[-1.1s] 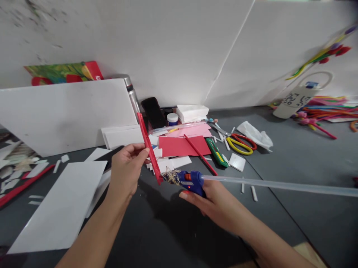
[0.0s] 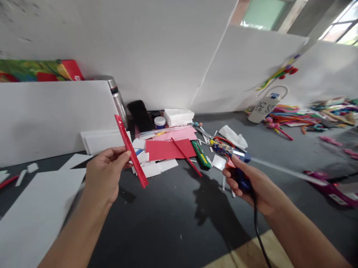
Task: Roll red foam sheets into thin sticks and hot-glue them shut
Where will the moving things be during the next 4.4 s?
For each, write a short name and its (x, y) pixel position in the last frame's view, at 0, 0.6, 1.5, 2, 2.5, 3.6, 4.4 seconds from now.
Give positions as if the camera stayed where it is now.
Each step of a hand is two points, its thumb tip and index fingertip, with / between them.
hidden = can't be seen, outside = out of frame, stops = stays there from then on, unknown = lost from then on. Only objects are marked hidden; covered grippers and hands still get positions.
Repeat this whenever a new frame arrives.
rolled red foam strip: (131, 151) (151, 163) (170, 203) (174, 203) (174, 198) (183, 203) (173, 205)
blue hot glue gun: (235, 161) (232, 174) stops
left hand: (133, 151)/(128, 149) (152, 161)/(150, 160) (175, 195)/(175, 194) (174, 204)/(179, 207) (174, 210)/(176, 215) (181, 230)/(190, 225) (177, 208)/(177, 192)
right hand: (227, 157)/(228, 171) (228, 174)/(236, 187) (172, 178)/(165, 179) (176, 180)/(169, 179) (179, 173)/(171, 163) (192, 167)/(190, 171) (178, 170)/(180, 176)

